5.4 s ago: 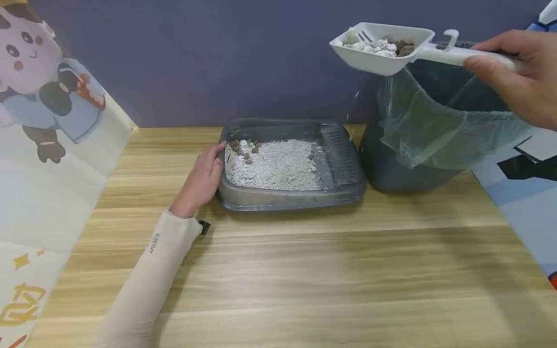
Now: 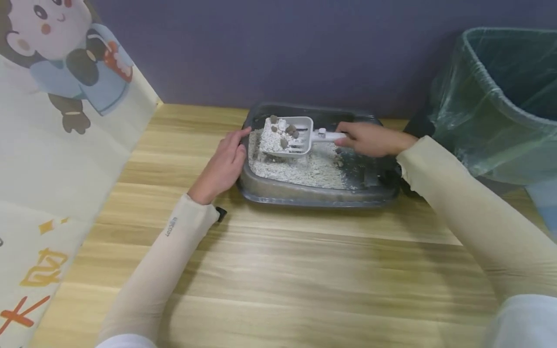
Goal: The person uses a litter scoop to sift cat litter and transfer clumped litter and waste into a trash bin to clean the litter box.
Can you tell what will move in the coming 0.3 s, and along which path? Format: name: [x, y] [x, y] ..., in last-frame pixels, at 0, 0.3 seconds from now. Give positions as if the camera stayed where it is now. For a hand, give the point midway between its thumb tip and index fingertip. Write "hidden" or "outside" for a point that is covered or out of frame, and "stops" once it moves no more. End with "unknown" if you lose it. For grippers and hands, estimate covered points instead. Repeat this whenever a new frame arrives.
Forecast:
white slotted litter scoop: [302, 136] [320, 129]
right hand: [338, 142] [358, 146]

